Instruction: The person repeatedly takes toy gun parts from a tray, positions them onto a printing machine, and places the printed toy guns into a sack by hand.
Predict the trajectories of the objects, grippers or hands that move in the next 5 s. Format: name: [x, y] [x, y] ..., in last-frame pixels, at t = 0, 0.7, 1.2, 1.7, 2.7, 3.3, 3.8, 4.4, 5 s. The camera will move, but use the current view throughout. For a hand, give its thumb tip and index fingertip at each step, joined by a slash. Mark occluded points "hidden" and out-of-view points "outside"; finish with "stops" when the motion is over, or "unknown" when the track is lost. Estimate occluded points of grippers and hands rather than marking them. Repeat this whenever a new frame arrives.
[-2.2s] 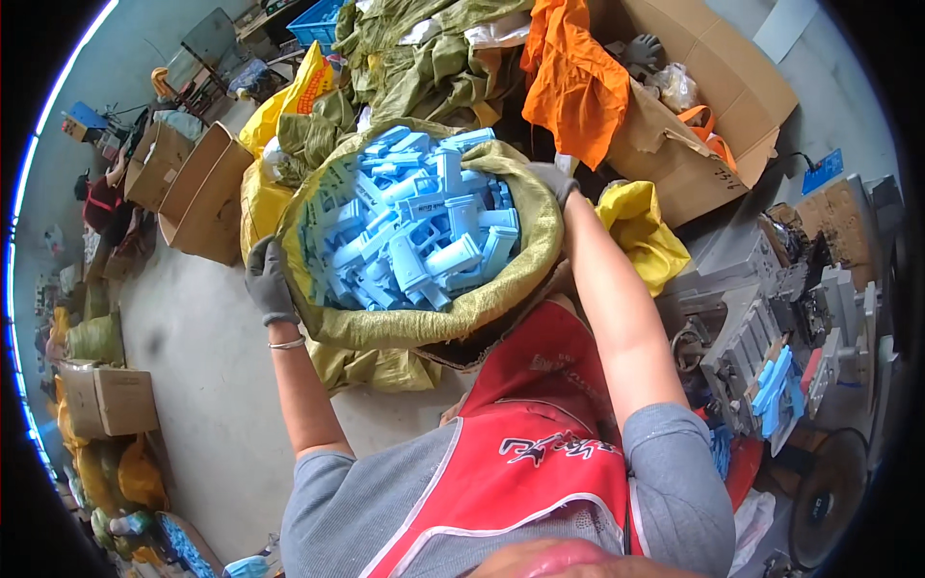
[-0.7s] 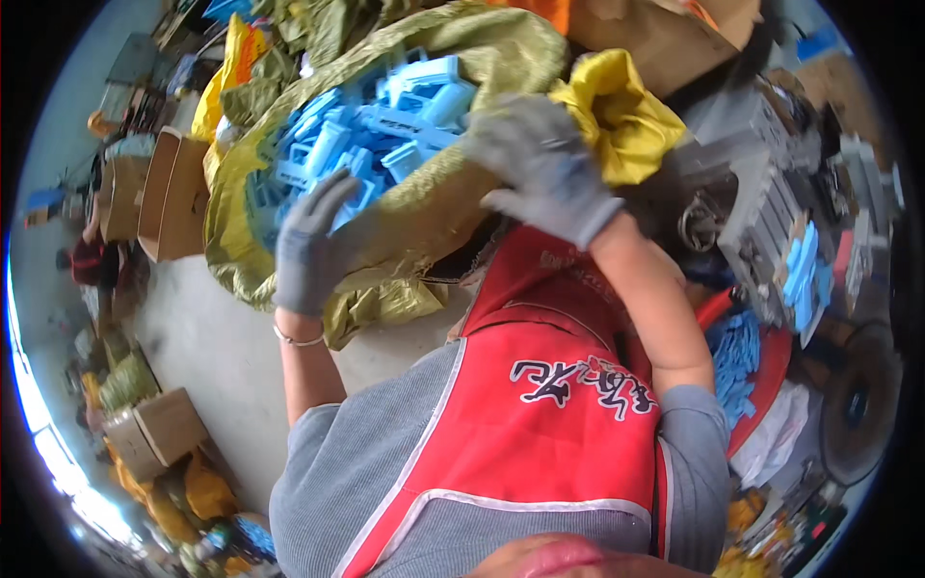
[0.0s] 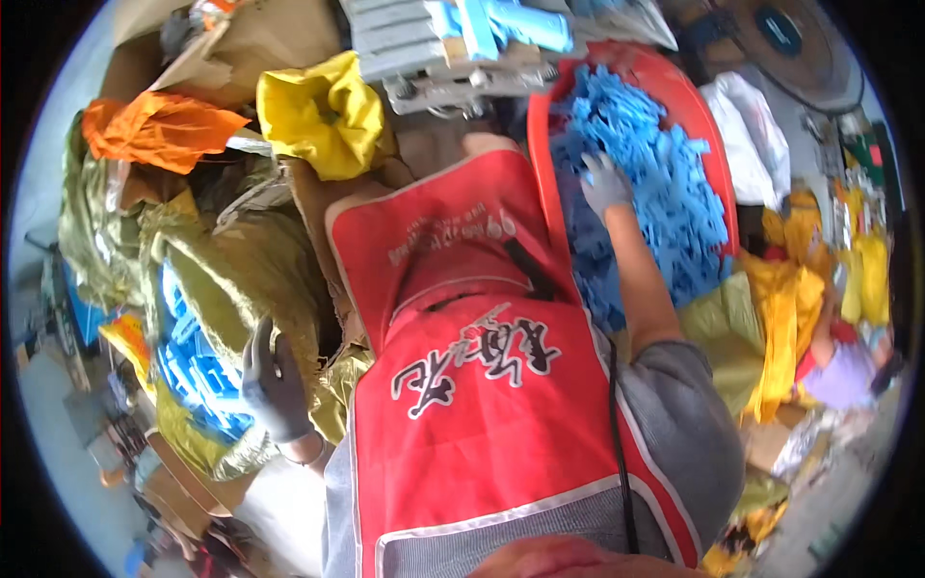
blue plastic toy gun shell: [499, 25] [499, 25] [499, 25] [492, 21] [326, 40] [207, 220] [174, 378] hidden hidden
blue plastic toy gun shell: hidden [528, 211] [509, 178] [639, 100] [480, 12] [484, 22] stops
blue plastic toy gun shell: hidden hidden hidden hidden hidden hidden hidden [593, 174] [655, 140]
left hand: [279, 341]/[269, 324] [511, 233]/[499, 190] [484, 206]/[478, 180] [437, 46]/[427, 9] [298, 96]/[278, 80] [207, 289]/[191, 271] [189, 391]/[172, 396] [216, 282]/[201, 267] [442, 41]/[443, 11]
right hand: [581, 177]/[581, 157] [575, 187]/[564, 171] [526, 228]/[540, 168] [646, 150]/[645, 121] [531, 40]/[512, 3] [568, 173]/[566, 165] [604, 192]/[593, 169] [616, 200]/[604, 179] [656, 175]/[663, 153]

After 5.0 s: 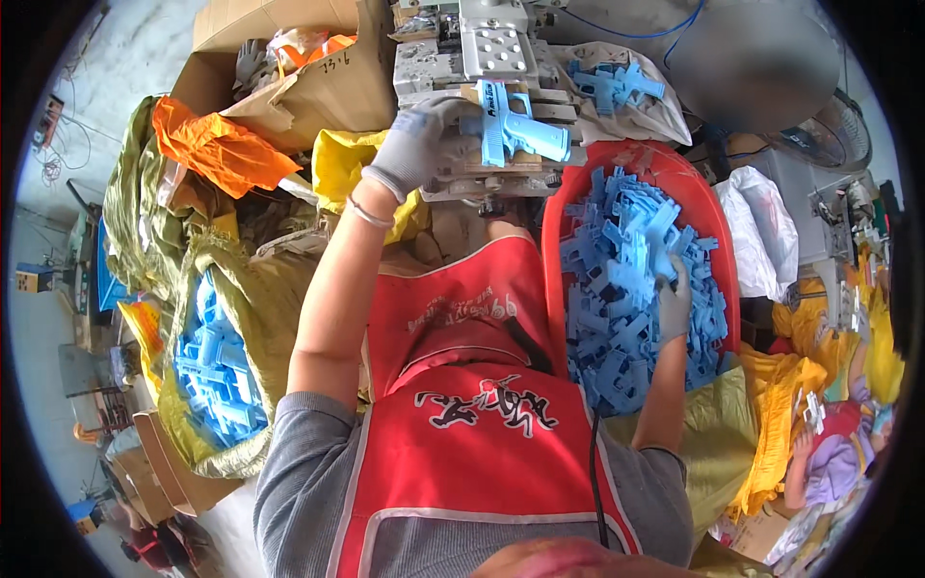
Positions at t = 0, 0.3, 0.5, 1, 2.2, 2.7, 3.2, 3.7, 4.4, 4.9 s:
blue plastic toy gun shell: [512, 129] [461, 107] [366, 136] [207, 259] hidden hidden hidden hidden hidden hidden
blue plastic toy gun shell: [658, 243] [656, 172] [567, 122] [512, 134] [512, 134] [512, 134] [426, 130] [179, 303] hidden hidden
blue plastic toy gun shell: hidden hidden hidden hidden [594, 311] [604, 275] [553, 128] [513, 128] stops
blue plastic toy gun shell: hidden hidden hidden hidden hidden hidden hidden hidden [585, 252] [577, 270]
left hand: [473, 142]/[477, 114] [430, 139]/[424, 111] [342, 182]/[327, 157] [205, 308]/[195, 297] [361, 185]/[362, 163] [457, 144]/[457, 108] [386, 165]/[376, 140] [183, 348]/[174, 338] [196, 325]/[187, 311] [346, 200]/[347, 181]
right hand: [661, 276]/[669, 255] [672, 222]/[679, 196] [615, 174]/[615, 140] [593, 132]/[588, 115] [608, 314]/[607, 308] [620, 298]/[612, 283] [583, 169]/[588, 135] [603, 161]/[600, 141] [586, 268]/[600, 257] [582, 285]/[587, 276]

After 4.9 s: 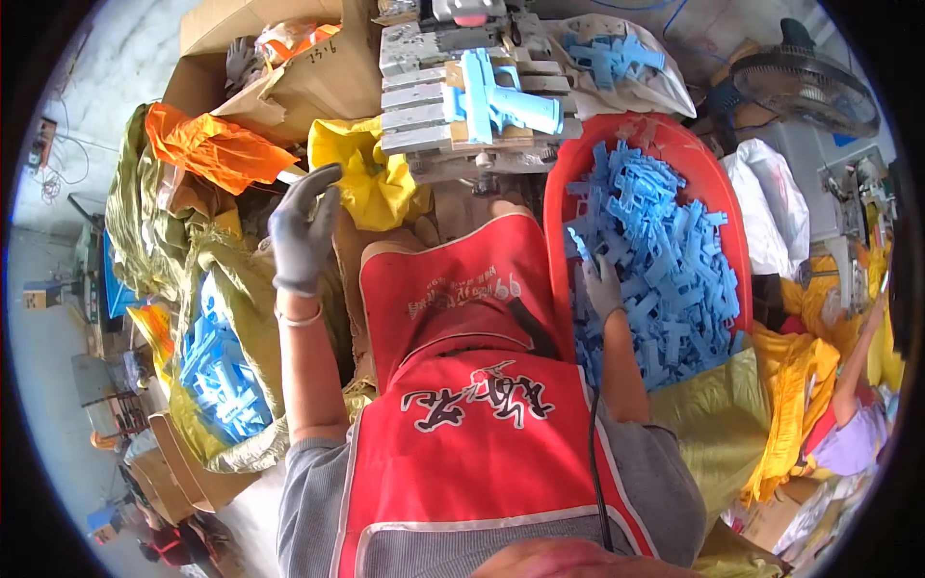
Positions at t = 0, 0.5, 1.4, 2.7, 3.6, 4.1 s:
blue plastic toy gun shell: [497, 101] [497, 101] [434, 85] hidden hidden hidden
blue plastic toy gun shell: [581, 247] [605, 237] [572, 75] [496, 107] stops
blue plastic toy gun shell: hidden hidden hidden [611, 219] [541, 218] [637, 178]
left hand: [331, 191]/[330, 172] [428, 120]/[424, 89] [396, 118]/[386, 96] [206, 362]/[190, 354] [515, 244]/[515, 212] [460, 117]/[458, 86]
right hand: [587, 262]/[593, 253] [615, 263]/[609, 247] [598, 123]/[596, 93] [623, 211]/[624, 205] [536, 277]/[559, 236] [649, 229]/[652, 197]

